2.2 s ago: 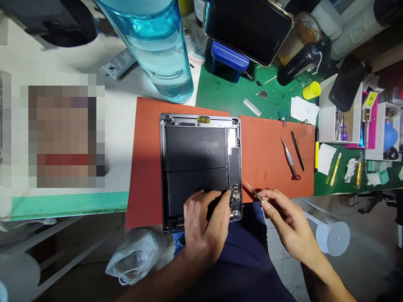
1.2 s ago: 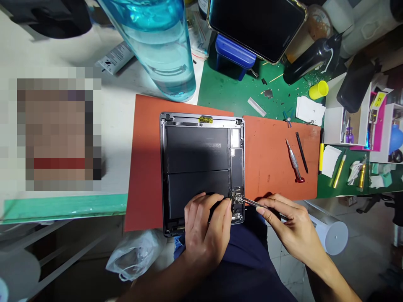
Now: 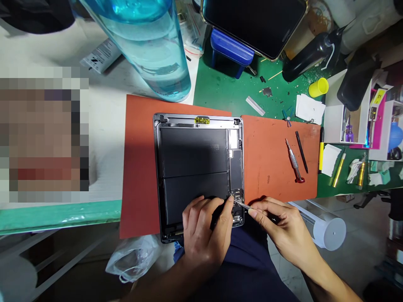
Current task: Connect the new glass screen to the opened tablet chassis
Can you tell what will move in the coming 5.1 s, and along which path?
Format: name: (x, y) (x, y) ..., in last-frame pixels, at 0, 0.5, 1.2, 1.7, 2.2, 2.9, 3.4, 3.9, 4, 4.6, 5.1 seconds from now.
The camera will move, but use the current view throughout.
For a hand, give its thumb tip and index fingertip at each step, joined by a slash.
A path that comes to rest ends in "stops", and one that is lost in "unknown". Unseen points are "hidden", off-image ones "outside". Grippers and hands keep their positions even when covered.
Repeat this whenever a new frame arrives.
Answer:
metal tweezers: (251, 209) (252, 209) (252, 209) (251, 209) (251, 209) (252, 211) (253, 191) (238, 191) (237, 190) (234, 189) (234, 190)
right hand: (251, 210)/(249, 219) (251, 210)/(249, 219) (251, 210)/(248, 219) (251, 209)/(249, 220) (251, 210)/(248, 220) (253, 212)/(252, 222) (245, 198)/(250, 204) (238, 191)/(243, 199) stops

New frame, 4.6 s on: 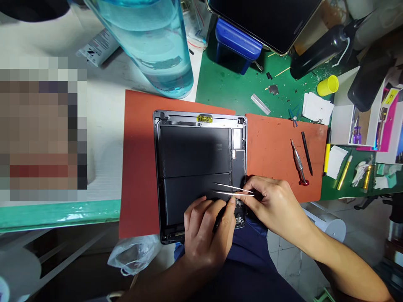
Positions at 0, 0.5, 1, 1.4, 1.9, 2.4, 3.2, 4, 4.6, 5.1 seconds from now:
metal tweezers: (236, 190) (236, 191) (244, 193) (241, 194) (242, 195) (241, 195) (242, 199) (242, 196) stops
left hand: (226, 208)/(235, 201) (226, 209)/(232, 203) (227, 209)/(229, 206) (227, 209)/(230, 209) (226, 211)/(230, 209) (227, 211)/(231, 209) (224, 221)/(236, 211) stops
right hand: (242, 191)/(246, 201) (242, 192)/(247, 202) (239, 205)/(247, 211) (238, 205)/(247, 213) (239, 204)/(244, 212) (239, 205)/(243, 212) (239, 208)/(243, 213) (239, 202)/(244, 211) (239, 199)/(243, 209) (239, 199)/(242, 207)

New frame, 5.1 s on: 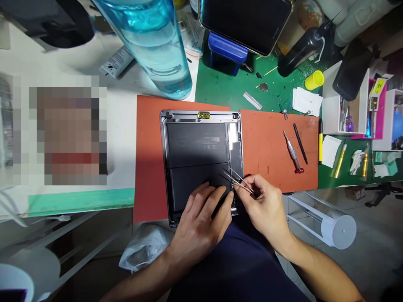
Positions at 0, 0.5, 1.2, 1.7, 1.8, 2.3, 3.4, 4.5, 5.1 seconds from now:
metal tweezers: (241, 182) (248, 185) (249, 189) (265, 209) (265, 215) (257, 201) (258, 230) (252, 215) (259, 216)
left hand: (224, 207)/(233, 195) (225, 207)/(235, 195) (224, 206)/(234, 195) (223, 211)/(231, 205) (223, 212)/(232, 207) (225, 216)/(231, 214) (223, 225)/(227, 223) (209, 213)/(209, 219) (206, 215)/(206, 218)
right hand: (237, 186)/(241, 194) (243, 188)/(247, 196) (241, 191)/(247, 199) (266, 215)/(258, 216) (266, 222)/(258, 224) (249, 203)/(247, 202) (250, 224)/(245, 226) (242, 216)/(242, 220) (250, 219)/(248, 222)

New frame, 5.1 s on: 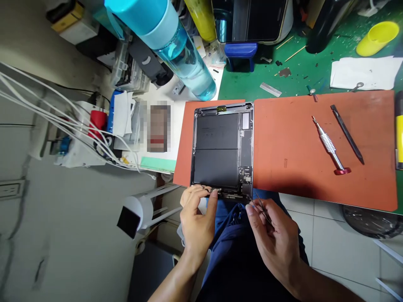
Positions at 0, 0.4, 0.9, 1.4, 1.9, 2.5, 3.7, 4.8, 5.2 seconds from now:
metal tweezers: (263, 211) (267, 216) (263, 215) (263, 214) (243, 204) (244, 207) (244, 208) (245, 207) (241, 213)
left hand: (213, 193)/(213, 195) (212, 193)/(213, 196) (215, 195)/(218, 200) (225, 199)/(224, 199) (222, 210)/(223, 202) (223, 213)/(223, 203) (218, 215)/(217, 200) (224, 223)/(226, 206) (222, 225)/(225, 209)
right hand: (250, 209)/(249, 213) (256, 216)/(253, 217) (253, 214)/(253, 216) (253, 213)/(252, 217) (231, 198)/(233, 200) (238, 202)/(236, 203) (238, 203)/(236, 204) (239, 201)/(236, 203) (237, 207)/(232, 202)

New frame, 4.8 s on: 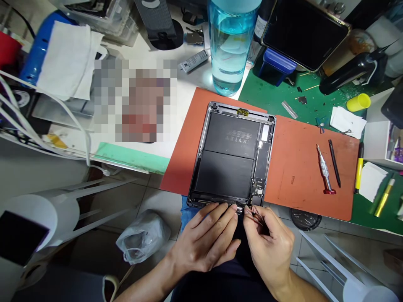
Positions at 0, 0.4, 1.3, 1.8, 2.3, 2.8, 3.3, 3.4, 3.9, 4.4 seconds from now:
metal tweezers: (258, 221) (257, 227) (256, 218) (257, 217) (264, 220) (267, 220) (269, 214) (279, 213) (266, 211) (266, 212)
left hand: (234, 238)/(238, 220) (234, 241)/(238, 223) (238, 237)/(240, 220) (239, 237)/(242, 219) (242, 233)/(246, 217) (247, 231)/(250, 217) (238, 213)/(250, 209) (239, 208)/(251, 203) (238, 206)/(250, 201) (235, 208)/(250, 203)
right hand: (250, 213)/(247, 215) (248, 220)/(247, 215) (251, 212)/(248, 216) (251, 212)/(248, 215) (259, 217)/(254, 206) (258, 213)/(250, 205) (263, 208)/(259, 203) (272, 209)/(266, 205) (272, 214)/(267, 232) (271, 216)/(265, 234)

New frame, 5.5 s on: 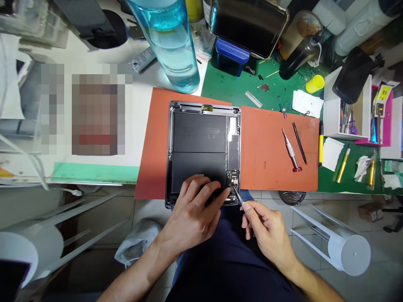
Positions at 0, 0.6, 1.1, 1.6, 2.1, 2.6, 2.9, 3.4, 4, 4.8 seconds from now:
metal tweezers: (241, 200) (242, 200) (242, 201) (243, 202) (244, 203) (244, 202) (244, 203) (244, 203) (257, 207) (251, 188)
left hand: (215, 203)/(230, 191) (214, 202)/(229, 190) (214, 202)/(230, 190) (218, 203)/(236, 188) (219, 203)/(237, 188) (219, 203)/(237, 188) (220, 203)/(237, 189) stops
right hand: (244, 206)/(243, 224) (246, 206)/(241, 219) (246, 206)/(243, 223) (246, 206)/(241, 219) (247, 206)/(240, 216) (248, 205)/(243, 222) (247, 204)/(243, 221) (248, 205)/(244, 222) (261, 211)/(257, 226) (242, 186)/(236, 191)

